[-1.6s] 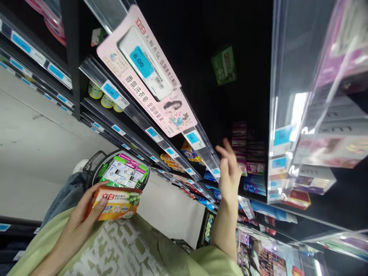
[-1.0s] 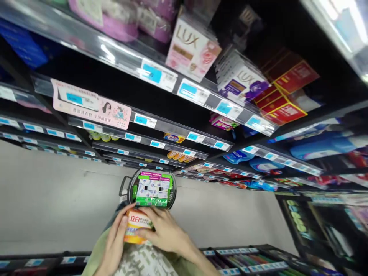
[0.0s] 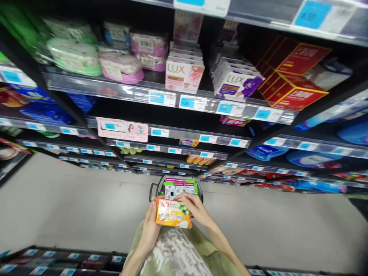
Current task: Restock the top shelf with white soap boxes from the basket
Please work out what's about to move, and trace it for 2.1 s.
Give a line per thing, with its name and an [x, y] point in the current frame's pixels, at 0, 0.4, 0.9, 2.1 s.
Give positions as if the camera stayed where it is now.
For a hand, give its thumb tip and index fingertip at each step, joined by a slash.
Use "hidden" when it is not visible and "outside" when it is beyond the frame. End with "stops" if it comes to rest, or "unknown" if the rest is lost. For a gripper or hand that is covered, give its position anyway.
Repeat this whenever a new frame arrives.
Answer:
orange laundry soap pack: [174, 214] [168, 207] [165, 198] [166, 195]
left hand: [155, 201]/[162, 198] [151, 197]/[156, 196] [150, 191]/[154, 190] [150, 188]/[154, 187]
right hand: [180, 196]/[173, 202] [180, 185]/[168, 196] [181, 176]/[166, 185] [182, 173]/[166, 182]

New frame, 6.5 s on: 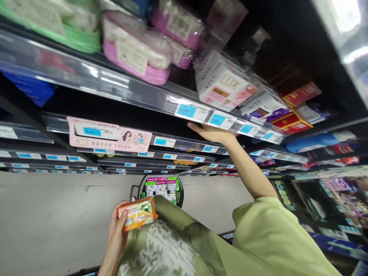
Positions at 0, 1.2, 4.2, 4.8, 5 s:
orange laundry soap pack: [138, 214] [166, 216] hidden hidden hidden
left hand: [129, 209]/[127, 203] [165, 205]/[158, 198] [161, 217]/[166, 211] [188, 221]/[187, 223] [185, 218]/[183, 219]
right hand: [190, 123]/[198, 108] [202, 170]/[214, 148] [211, 138]/[212, 127] [187, 223]/[188, 218] [181, 211]/[186, 208]

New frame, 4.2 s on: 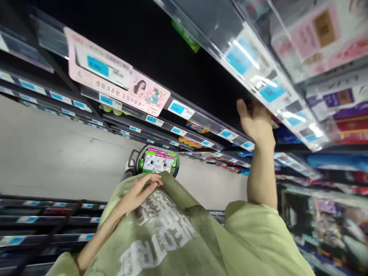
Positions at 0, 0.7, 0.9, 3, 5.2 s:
left hand: [156, 183]/[162, 179] [179, 194]/[177, 194] [176, 190]/[174, 190] unknown
right hand: [239, 118]/[244, 105] [175, 193]/[177, 190] [173, 183]/[177, 182] [163, 167]/[164, 166] unknown

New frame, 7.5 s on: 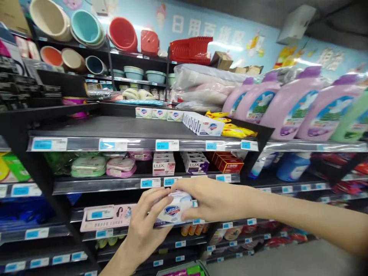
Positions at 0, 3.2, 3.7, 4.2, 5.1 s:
left hand: [169, 209]/[173, 195] outside unknown
right hand: [183, 219]/[175, 197] outside outside outside outside

